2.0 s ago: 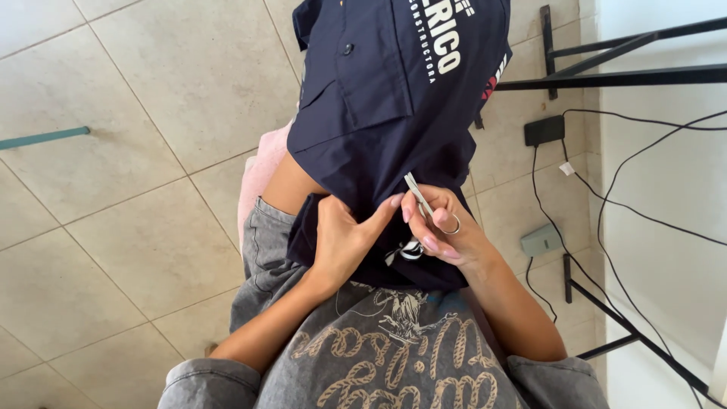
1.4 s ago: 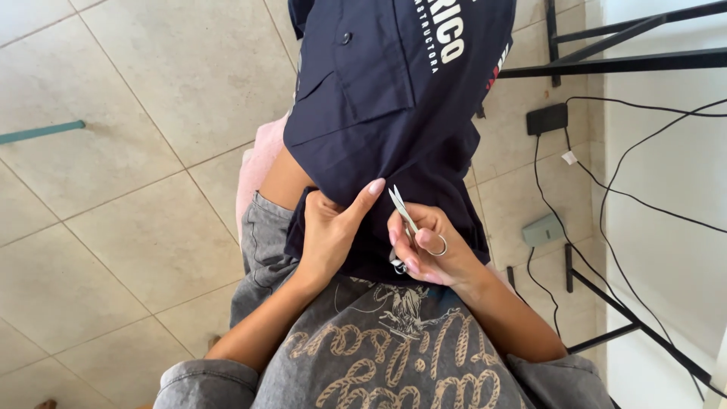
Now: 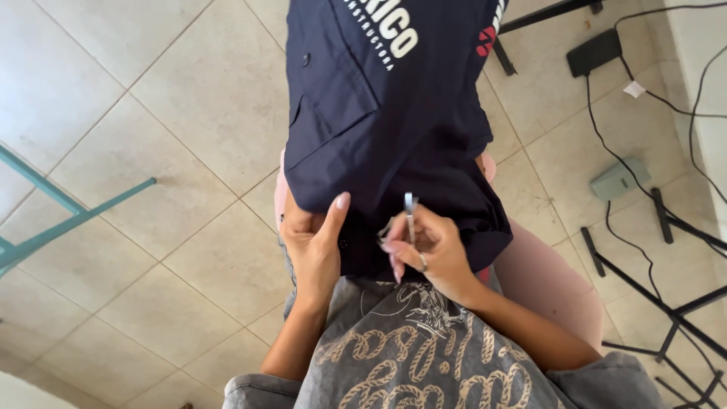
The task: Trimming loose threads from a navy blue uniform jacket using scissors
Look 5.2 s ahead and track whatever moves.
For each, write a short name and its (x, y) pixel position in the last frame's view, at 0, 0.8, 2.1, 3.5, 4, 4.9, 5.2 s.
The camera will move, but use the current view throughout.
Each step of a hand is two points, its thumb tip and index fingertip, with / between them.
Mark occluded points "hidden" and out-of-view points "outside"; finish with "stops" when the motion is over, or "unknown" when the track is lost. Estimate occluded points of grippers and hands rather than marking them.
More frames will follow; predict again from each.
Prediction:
navy blue uniform jacket: (389, 136) (384, 136) (390, 139) (423, 129) (437, 124) (426, 125) (426, 126)
small metal scissors: (410, 227) (412, 208) (384, 219) (406, 206) (391, 223) (379, 217) (393, 210)
left hand: (348, 196)/(337, 184) (374, 170)/(371, 174) (368, 185)/(365, 169) (384, 165)/(379, 180) (379, 175)/(382, 188) stops
right hand: (385, 247)/(389, 239) (384, 218)/(382, 198) (359, 240)/(367, 240) (403, 194)/(397, 161) (374, 250)/(369, 248) (357, 236)/(362, 237) (368, 229)/(370, 234)

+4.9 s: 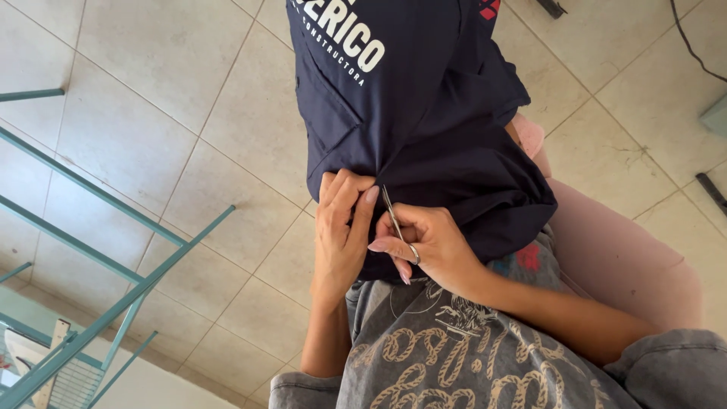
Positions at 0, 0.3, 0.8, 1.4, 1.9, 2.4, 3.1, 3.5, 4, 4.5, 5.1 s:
navy blue uniform jacket: (415, 125) (414, 125) (417, 125) (418, 126) (415, 129) (383, 123) (332, 160) (239, 326) (321, 280) (366, 153) (349, 192)
small metal scissors: (394, 222) (405, 212) (396, 218) (395, 219) (435, 247) (460, 184) (455, 194) (453, 184) outside outside (650, 246)
left hand: (373, 188)/(380, 197) (373, 187)/(381, 198) (372, 188)/(383, 197) (373, 190)/(382, 199) (378, 189)/(384, 199) (374, 189)/(375, 196) (372, 226)/(363, 207) (112, 363)/(111, 362) outside (476, 334)/(498, 257) (510, 303)/(495, 255)
right hand: (375, 244)/(381, 243) (381, 236)/(387, 240) (379, 236)/(383, 250) (374, 238)/(381, 245) (397, 234)/(401, 228) (435, 179)/(436, 181) (406, 197)/(396, 183) (324, 216)/(324, 191) outside (632, 175)/(643, 116) (541, 236)/(552, 239)

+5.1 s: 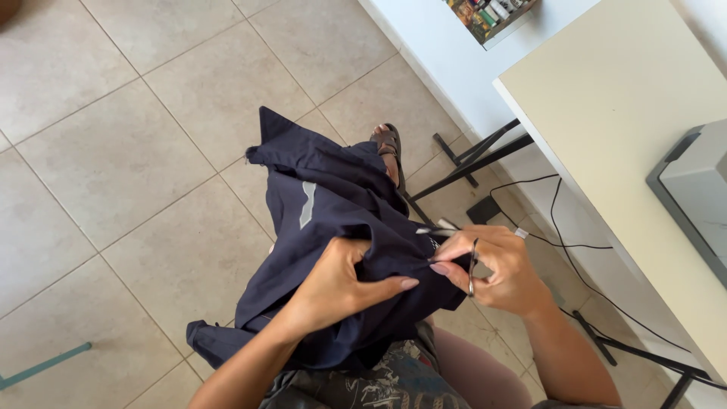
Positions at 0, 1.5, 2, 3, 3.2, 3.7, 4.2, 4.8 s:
navy blue uniform jacket: (341, 227) (343, 223) (349, 221) (329, 223) (322, 219) (299, 241) (301, 246) (334, 233)
small metal scissors: (473, 261) (423, 252) (451, 267) (442, 280) (433, 278) (492, 287) (493, 291) (479, 262)
left hand: (421, 281)/(412, 266) (383, 281)/(355, 303) (390, 303)/(392, 287) (386, 293)/(353, 306) (378, 279)/(353, 276) (380, 279)/(377, 284) (392, 292)/(390, 287) (390, 279)/(392, 278)
right hand: (432, 259)/(437, 265) (391, 265)/(398, 271) (418, 305)/(406, 260) (405, 302)/(405, 276) (399, 276)/(402, 272) (454, 273)/(459, 275) (453, 276)/(459, 278) (441, 295)/(434, 260)

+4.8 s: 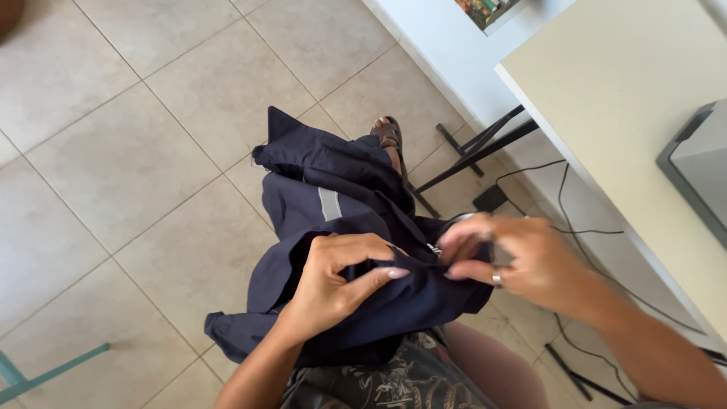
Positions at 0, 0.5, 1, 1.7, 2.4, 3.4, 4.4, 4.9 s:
navy blue uniform jacket: (346, 227) (368, 220) (368, 225) (369, 228) (368, 230) (367, 231) (373, 231) (373, 228)
small metal scissors: (492, 252) (460, 302) (460, 299) (467, 304) (471, 306) (469, 298) (467, 300) (495, 271)
left hand: (405, 272)/(406, 270) (414, 272)/(409, 269) (420, 287)/(417, 283) (422, 295)/(424, 290) (429, 293)/(429, 289) (437, 296)/(434, 291) (446, 298)/(439, 290) (439, 291)/(442, 288)
right hand: (454, 286)/(447, 251) (453, 357)/(477, 328) (455, 345)/(482, 318) (466, 358)/(484, 331) (472, 353)/(507, 321) (465, 326)/(497, 319) (470, 329)/(495, 312) (460, 303)/(461, 268)

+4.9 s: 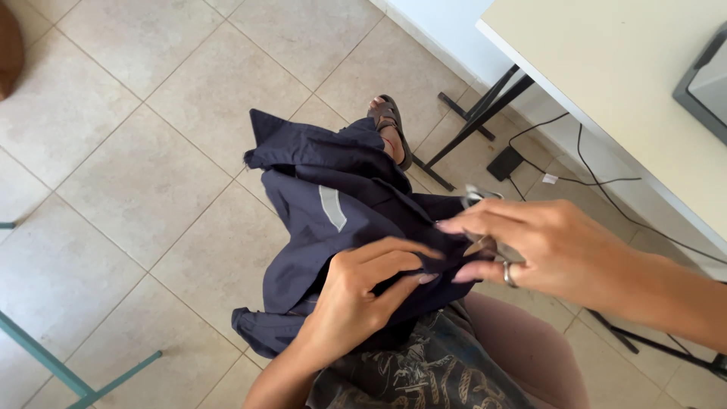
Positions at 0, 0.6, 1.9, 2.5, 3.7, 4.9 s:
small metal scissors: (488, 244) (478, 251) (449, 248) (457, 245) (468, 300) (470, 303)
left hand: (428, 275)/(431, 271) (407, 265)/(411, 257) (404, 293)/(381, 290) (396, 310)/(373, 312) (397, 290)/(393, 301) (408, 291)/(404, 298)
right hand: (456, 282)/(454, 246) (436, 253)/(442, 258) (412, 274)/(416, 274) (424, 284)/(415, 263) (485, 350)/(482, 362) (471, 360)/(469, 352)

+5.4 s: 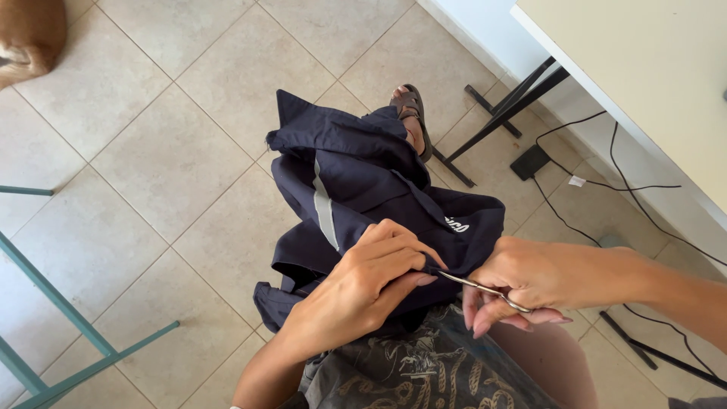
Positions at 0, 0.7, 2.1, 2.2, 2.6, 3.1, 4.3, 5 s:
navy blue uniform jacket: (373, 204) (367, 205) (365, 202) (366, 204) (360, 203) (365, 214) (403, 275) (396, 269)
small metal scissors: (483, 289) (487, 292) (485, 275) (517, 288) (478, 262) (478, 251) (503, 403) (495, 383)
left hand: (430, 276)/(427, 280) (437, 278)/(432, 277) (443, 271)/(435, 273) (442, 270)/(433, 272) (432, 267)/(429, 265) (404, 285)/(398, 290) (420, 365)/(403, 373) (431, 375)/(412, 368)
right hand: (472, 332)/(482, 330) (477, 340)/(486, 335) (477, 309)/(491, 292) (477, 315)/(486, 279) (434, 254)/(452, 263) (443, 283)/(434, 265) (455, 348)/(463, 353) (452, 347)/(457, 345)

